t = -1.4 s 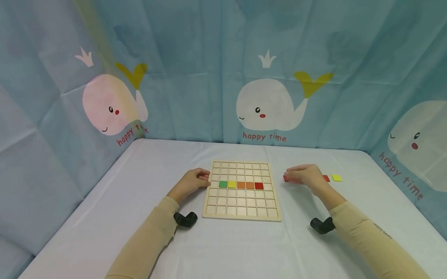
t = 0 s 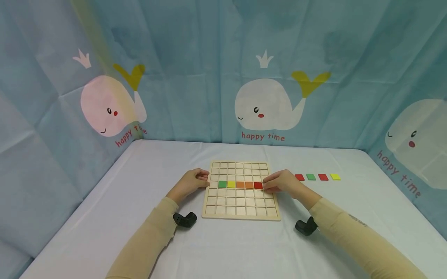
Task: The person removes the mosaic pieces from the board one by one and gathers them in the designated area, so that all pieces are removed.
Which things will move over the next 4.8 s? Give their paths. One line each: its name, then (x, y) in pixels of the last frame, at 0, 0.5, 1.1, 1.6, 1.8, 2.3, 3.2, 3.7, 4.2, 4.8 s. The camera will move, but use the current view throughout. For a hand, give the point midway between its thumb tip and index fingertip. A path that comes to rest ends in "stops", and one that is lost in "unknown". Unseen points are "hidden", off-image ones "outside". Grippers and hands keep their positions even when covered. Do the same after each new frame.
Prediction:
red square tile: (258, 186) (258, 186) (258, 186) (258, 185) (258, 185) (259, 185) (280, 186) (288, 189) stops
right hand: (259, 185) (256, 186) (257, 186) (256, 184) (256, 184) (258, 183) (278, 184) (286, 187) (291, 187) (291, 188)

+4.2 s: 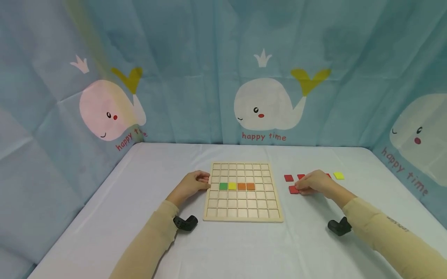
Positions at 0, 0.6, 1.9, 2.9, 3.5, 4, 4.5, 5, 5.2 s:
right hand: (293, 188) (293, 189) (268, 183) (250, 184) stops

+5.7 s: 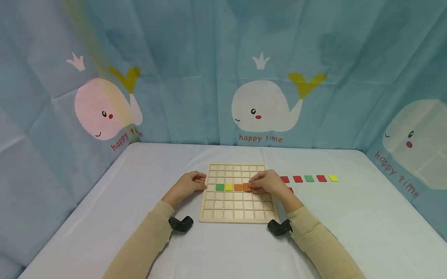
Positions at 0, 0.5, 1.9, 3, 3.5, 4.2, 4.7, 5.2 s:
orange square tile: (247, 187) (250, 185) (289, 186) (304, 190) stops
right hand: (244, 185) (248, 183) (290, 185) (305, 188) (307, 188) (267, 180) (248, 181) (239, 186)

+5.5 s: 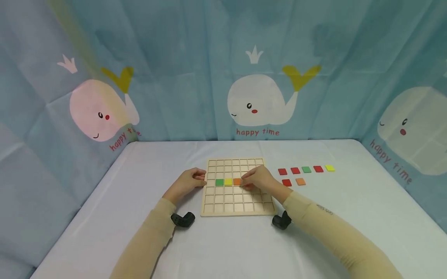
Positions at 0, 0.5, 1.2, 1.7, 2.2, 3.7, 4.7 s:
orange square tile: (237, 181) (237, 181) (237, 182) (237, 181) (238, 181) (269, 178) (292, 176)
right hand: (237, 183) (235, 183) (234, 180) (233, 180) (235, 180) (268, 177) (290, 175)

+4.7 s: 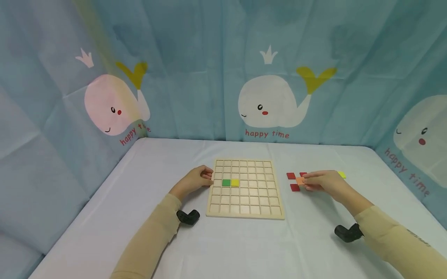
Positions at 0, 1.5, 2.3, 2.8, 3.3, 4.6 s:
orange square tile: (301, 181) (323, 184) stops
right hand: (299, 180) (323, 182) (323, 185) unknown

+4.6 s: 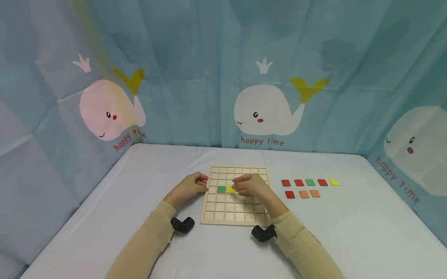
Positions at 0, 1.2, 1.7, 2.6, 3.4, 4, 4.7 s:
yellow square tile: (230, 190) (230, 189) (231, 188) (232, 186) (251, 188) (270, 192) (296, 188)
right hand: (229, 185) (228, 189) (228, 188) (230, 185) (250, 187) (269, 191) (295, 186)

